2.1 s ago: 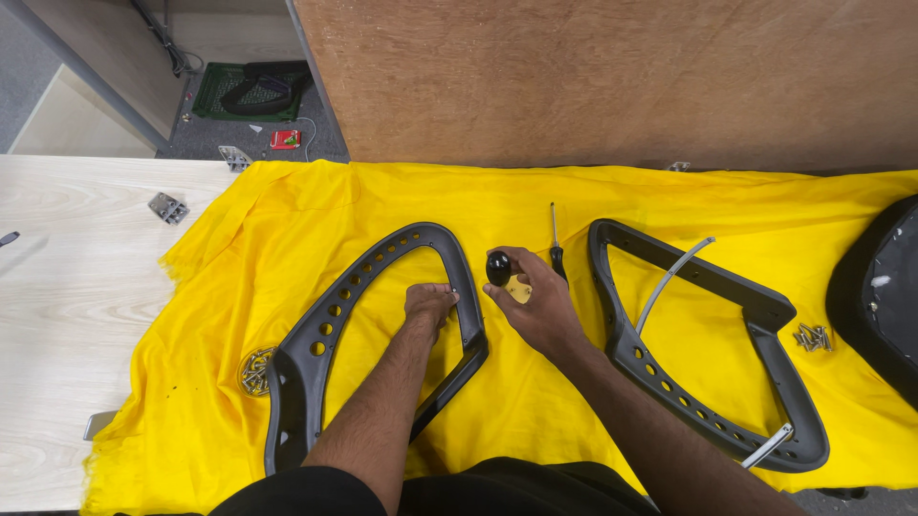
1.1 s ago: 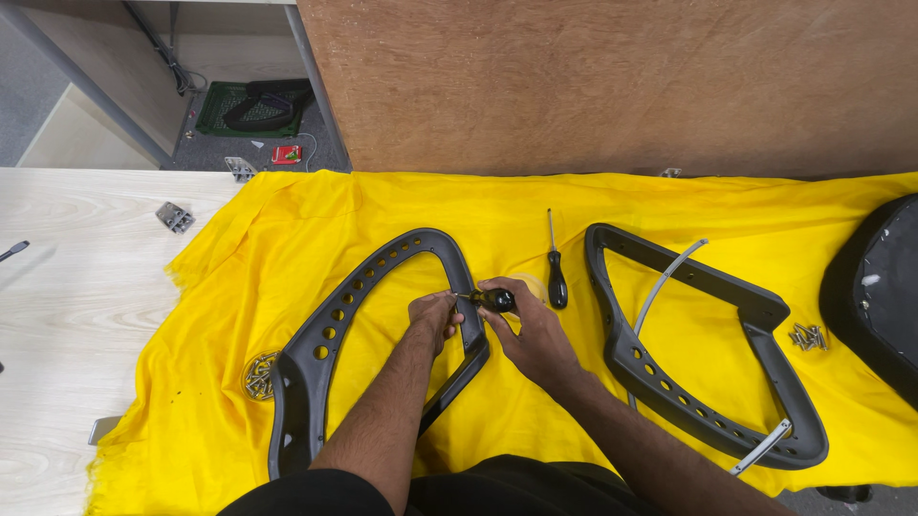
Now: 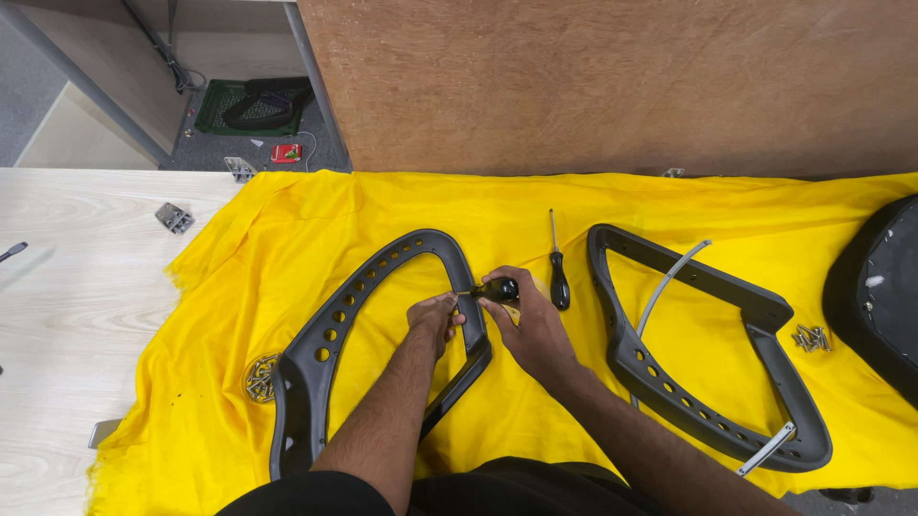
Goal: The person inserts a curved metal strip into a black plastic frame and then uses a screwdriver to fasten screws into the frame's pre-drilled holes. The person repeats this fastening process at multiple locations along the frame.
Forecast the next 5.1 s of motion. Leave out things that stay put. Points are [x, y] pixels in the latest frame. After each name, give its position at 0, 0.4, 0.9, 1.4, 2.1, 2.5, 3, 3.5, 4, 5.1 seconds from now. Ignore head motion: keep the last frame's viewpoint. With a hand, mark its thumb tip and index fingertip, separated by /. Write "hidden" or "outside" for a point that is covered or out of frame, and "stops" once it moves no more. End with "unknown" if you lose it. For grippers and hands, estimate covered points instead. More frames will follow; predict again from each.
large black-handled screwdriver: [493, 290] [476, 275] [444, 282] [454, 279] [460, 282] [462, 281] [463, 280] [463, 281] [462, 282] [469, 272]
right hand: [483, 305]/[493, 279] [467, 285]/[464, 242] [444, 296]/[428, 258] [456, 293]/[449, 255] [451, 291]/[450, 261] [446, 290]/[455, 266] [456, 285]/[453, 256] [441, 285]/[455, 262] [448, 290]/[450, 263] [465, 278]/[467, 255]

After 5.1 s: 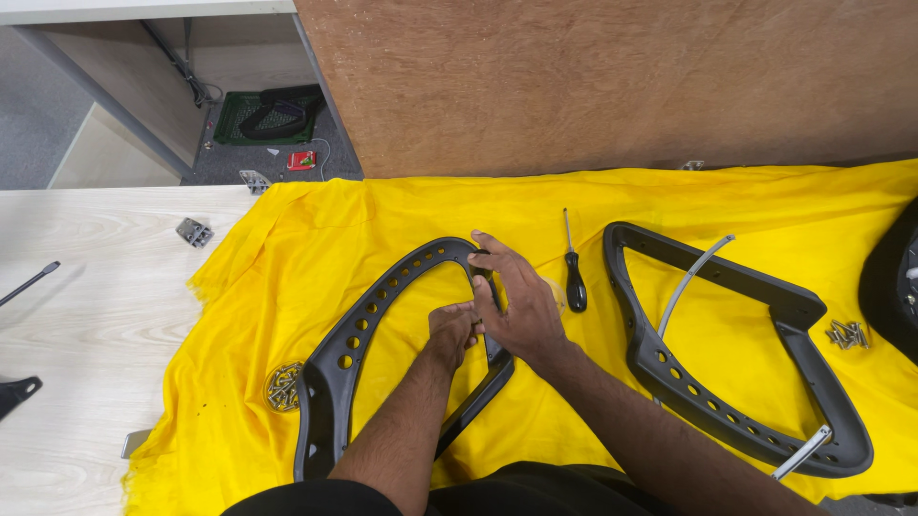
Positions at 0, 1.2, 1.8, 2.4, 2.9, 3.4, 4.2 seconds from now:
right hand: [477, 284]/[478, 261] [466, 292]/[480, 265] [464, 303]/[471, 279] [470, 298]/[474, 275] [479, 286]/[486, 258] [463, 288]/[475, 262] [467, 278]/[489, 251]

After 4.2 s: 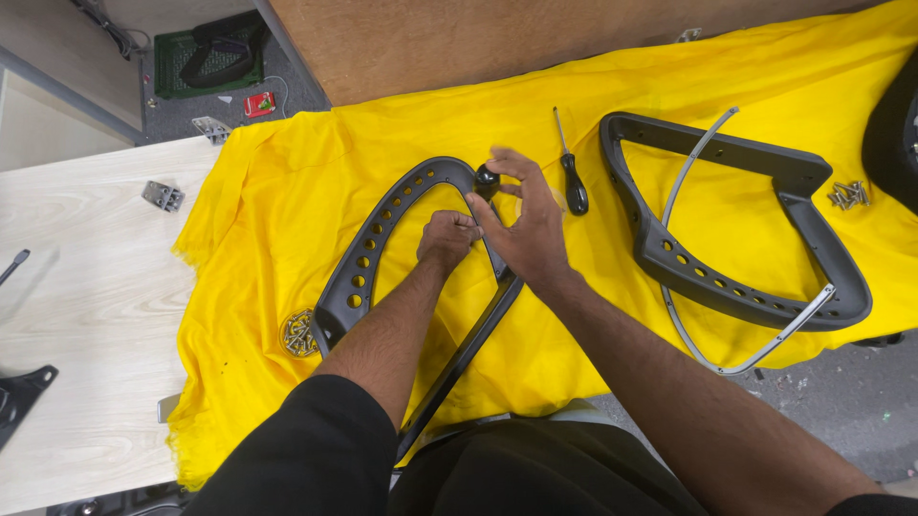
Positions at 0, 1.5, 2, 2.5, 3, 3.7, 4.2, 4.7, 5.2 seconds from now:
large black-handled screwdriver: [485, 185] [481, 192] [476, 200] [472, 204] [477, 210] [476, 213] [469, 212] [479, 210] [466, 212]
left hand: [482, 233]/[474, 234] [489, 205]/[482, 183] [482, 219]/[471, 188] [479, 218]/[467, 182] [487, 229]/[479, 186] [492, 233]/[465, 168] [479, 223]/[443, 161] [492, 228]/[471, 166] [486, 218]/[449, 157]
right hand: [476, 199]/[495, 166] [489, 206]/[478, 173] [468, 216]/[481, 184] [476, 217]/[467, 186] [473, 227]/[481, 194] [476, 234]/[472, 198] [473, 229]/[457, 195] [476, 228]/[475, 192] [464, 230]/[453, 199]

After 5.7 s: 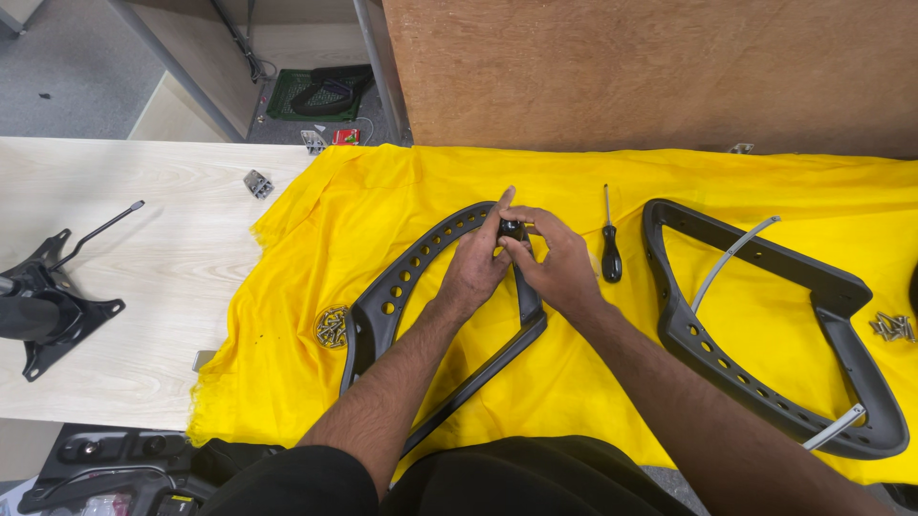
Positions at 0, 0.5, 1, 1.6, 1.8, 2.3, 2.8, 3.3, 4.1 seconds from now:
large black-handled screwdriver: [511, 229] [511, 234] [509, 236] [504, 209] [484, 202] [522, 279] [563, 258] [542, 247] [490, 278]
left hand: [517, 247]/[509, 187] [520, 249]/[516, 194] [520, 252]/[512, 195] [517, 216]/[508, 178] [501, 217]/[482, 191] [533, 301]/[524, 286] [562, 273]/[557, 269] [557, 266]/[550, 256] [509, 295]/[499, 287]
right hand: [505, 243]/[504, 215] [510, 249]/[508, 219] [512, 251]/[510, 222] [555, 241]/[549, 219] [564, 264]/[559, 255] [564, 290]/[559, 285] [585, 273]/[583, 269] [582, 270]/[585, 268] [536, 276]/[534, 275]

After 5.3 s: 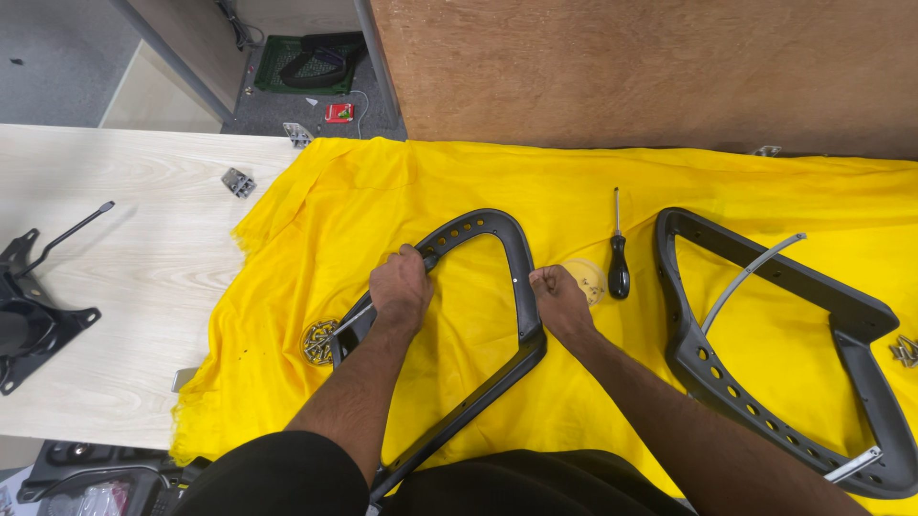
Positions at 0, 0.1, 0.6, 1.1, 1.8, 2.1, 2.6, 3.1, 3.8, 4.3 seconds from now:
large black-handled screwdriver: [390, 290] [388, 290] [385, 309] [385, 321] [424, 302] [429, 291] [433, 287] [433, 288] [432, 297] [451, 284]
black plastic armrest frame: [399, 275] [397, 275] [395, 296] [395, 313] stops
left hand: [423, 277]/[406, 266] [422, 276]/[406, 267] [419, 298]/[412, 291] [417, 314]/[413, 306] [461, 285]/[447, 270] [462, 273]/[449, 262] [463, 273]/[448, 262] [462, 277]/[447, 266] [455, 288]/[448, 273] [480, 276]/[461, 236]
right hand: [533, 277]/[535, 281] [535, 272]/[534, 277] [535, 291]/[537, 292] [531, 319]/[535, 320] [522, 288]/[523, 284] [505, 275]/[507, 270] [502, 276]/[502, 269] [503, 273]/[531, 258] [506, 282]/[524, 267] [510, 278]/[516, 259]

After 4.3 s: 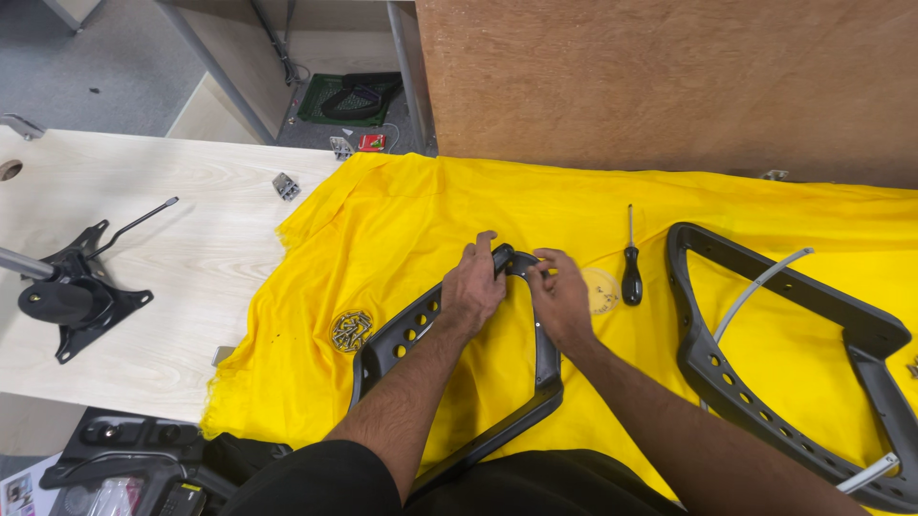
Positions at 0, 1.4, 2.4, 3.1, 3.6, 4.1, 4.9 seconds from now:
large black-handled screwdriver: [478, 280] [552, 242] [547, 242] [544, 240] [539, 256] [540, 258] [546, 250]
left hand: [505, 273]/[489, 236] [535, 267]/[541, 246] [530, 266]/[534, 253] [542, 264]/[542, 243] [530, 274]/[533, 239] [543, 279]/[538, 235] [542, 270]/[552, 227]
right hand: [532, 277]/[539, 261] [548, 256]/[558, 220] [540, 259]/[552, 225] [541, 261]/[558, 223] [530, 271]/[561, 242] [531, 271]/[550, 248] [543, 263]/[556, 237]

